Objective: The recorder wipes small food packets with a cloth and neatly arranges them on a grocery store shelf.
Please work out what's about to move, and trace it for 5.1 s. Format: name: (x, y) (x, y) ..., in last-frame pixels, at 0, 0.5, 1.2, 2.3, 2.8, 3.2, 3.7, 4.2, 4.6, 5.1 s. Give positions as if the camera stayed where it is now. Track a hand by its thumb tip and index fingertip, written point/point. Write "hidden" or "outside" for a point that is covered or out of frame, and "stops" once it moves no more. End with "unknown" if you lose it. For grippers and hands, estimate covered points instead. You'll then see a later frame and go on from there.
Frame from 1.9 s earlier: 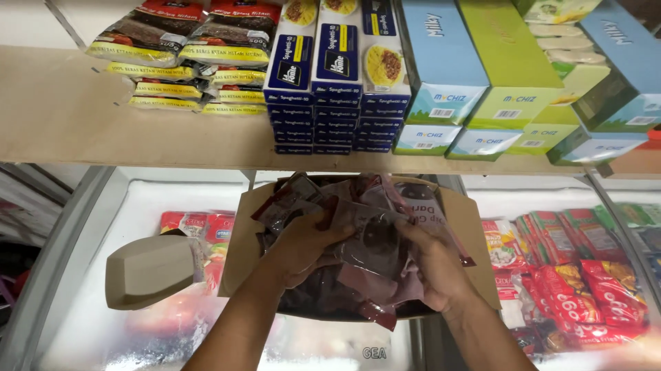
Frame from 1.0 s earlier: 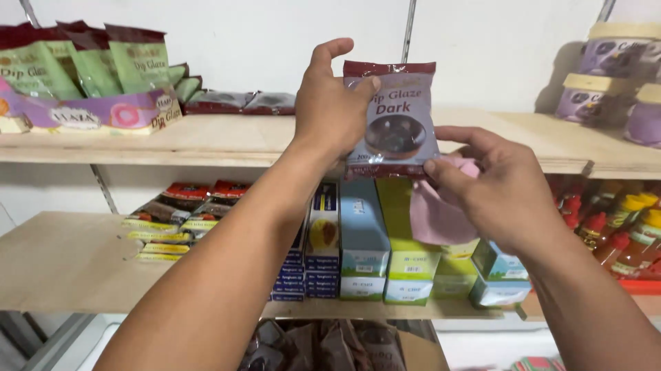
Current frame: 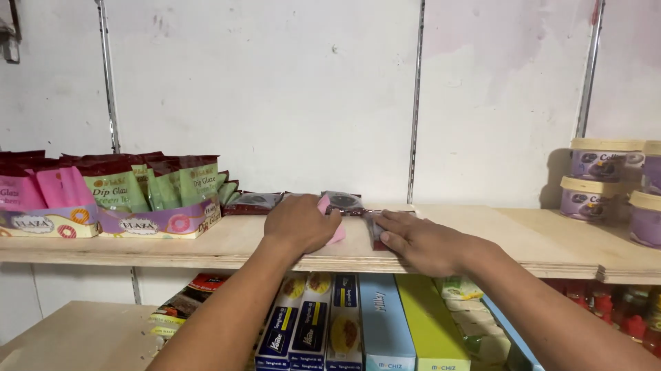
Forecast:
pink cloth: (334, 224) (339, 230) (341, 226) (376, 208) outside outside outside outside outside outside
dark Dip Glaze packet: (388, 229) (382, 215) (382, 208) hidden (382, 216) stops
left hand: (332, 215)/(316, 215) (338, 213)/(333, 218) (343, 205)/(344, 202) (368, 156)/(383, 157) outside outside outside outside outside outside
right hand: (382, 236)/(377, 216) (375, 215)/(375, 208) (378, 205)/(377, 194) (372, 200)/(375, 146) outside outside outside outside outside outside

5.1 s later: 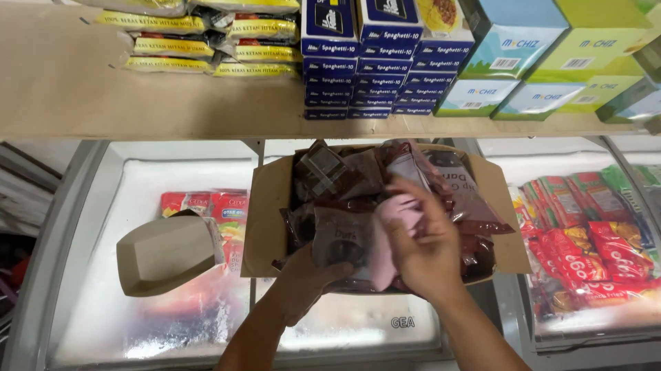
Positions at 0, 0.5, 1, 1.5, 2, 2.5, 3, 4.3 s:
pink cloth: (393, 232) (399, 204) (382, 231) (349, 242) (392, 233) (440, 219) (519, 196) outside
dark Dip Glaze packet: (344, 245) (357, 260) (346, 240) (341, 232) (357, 244) (384, 216) (431, 132) outside
left hand: (354, 272)/(358, 249) (362, 281)/(362, 255) (319, 210)/(337, 209) (319, 204)/(352, 195) (316, 201)/(336, 187) (371, 234)/(377, 218) (435, 177)/(429, 119) outside
right hand: (390, 216)/(400, 188) (405, 192)/(404, 179) (364, 236)/(351, 233) (367, 221)/(366, 192) (376, 243)/(368, 220) (436, 193)/(398, 193) (504, 60)/(464, 82) outside

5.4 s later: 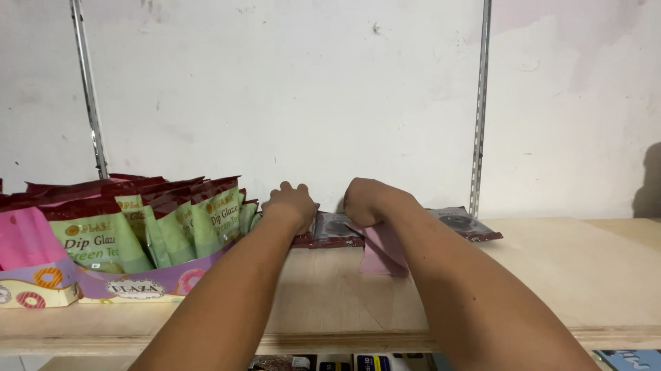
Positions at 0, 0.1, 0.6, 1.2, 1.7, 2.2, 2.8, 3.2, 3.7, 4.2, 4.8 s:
pink cloth: (382, 253) (382, 254) (380, 248) outside outside outside outside outside outside outside outside
dark Dip Glaze packet: (302, 227) (301, 227) (296, 228) (279, 216) stops
left hand: (294, 223)/(307, 213) (298, 221)/(302, 214) (312, 207)/(304, 203) outside outside outside outside outside outside outside outside
right hand: (353, 214)/(355, 215) (353, 216)/(355, 217) (345, 184)/(345, 185) outside/(433, 363) outside outside outside outside outside outside outside

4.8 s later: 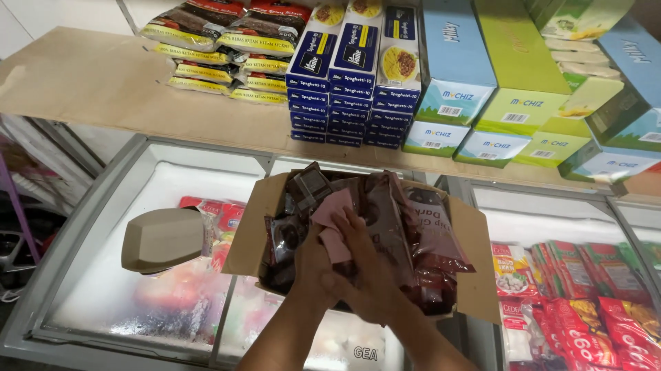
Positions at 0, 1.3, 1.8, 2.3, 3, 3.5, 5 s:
pink cloth: (333, 222) (345, 222) (400, 269) (469, 92) outside outside outside
dark Dip Glaze packet: (336, 253) (326, 237) (349, 216) outside outside outside outside
left hand: (315, 219)/(344, 212) (345, 238)/(346, 245) (330, 172)/(355, 189) outside outside outside outside
right hand: (343, 252)/(351, 215) (376, 216)/(379, 194) (378, 204)/(367, 186) (452, 7)/outside outside outside outside

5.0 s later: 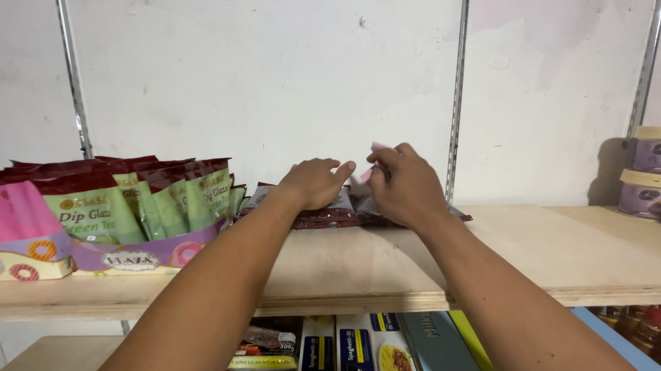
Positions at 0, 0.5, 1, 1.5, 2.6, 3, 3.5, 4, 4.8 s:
pink cloth: (372, 163) outside outside outside outside outside outside outside outside
left hand: (350, 167)/(338, 168) outside outside outside outside outside outside outside outside
right hand: (374, 175)/(371, 166) outside outside outside outside outside outside outside outside

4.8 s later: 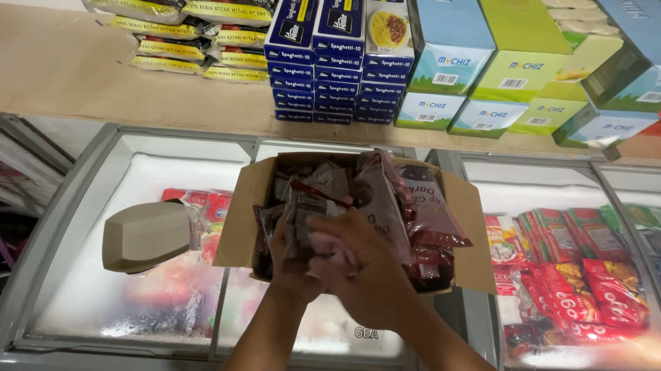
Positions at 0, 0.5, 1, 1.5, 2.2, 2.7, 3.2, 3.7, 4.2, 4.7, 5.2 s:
pink cloth: (328, 253) (374, 183) (337, 231) (369, 242) (406, 254) (444, 169) outside outside outside hidden hidden
dark Dip Glaze packet: (313, 222) (322, 243) (317, 233) (378, 221) (360, 252) (386, 173) outside outside outside outside outside
left hand: (288, 211)/(327, 196) (289, 209)/(337, 201) (274, 212)/(322, 202) (324, 214)/(353, 206) (364, 250)/(374, 240) (367, 136)/(389, 152) outside outside outside outside outside
right hand: (325, 263)/(321, 217) (366, 209)/(354, 186) (325, 273)/(326, 217) (412, 196)/(403, 189) (396, 213)/(382, 226) (434, 148)/(428, 152) outside outside outside outside outside

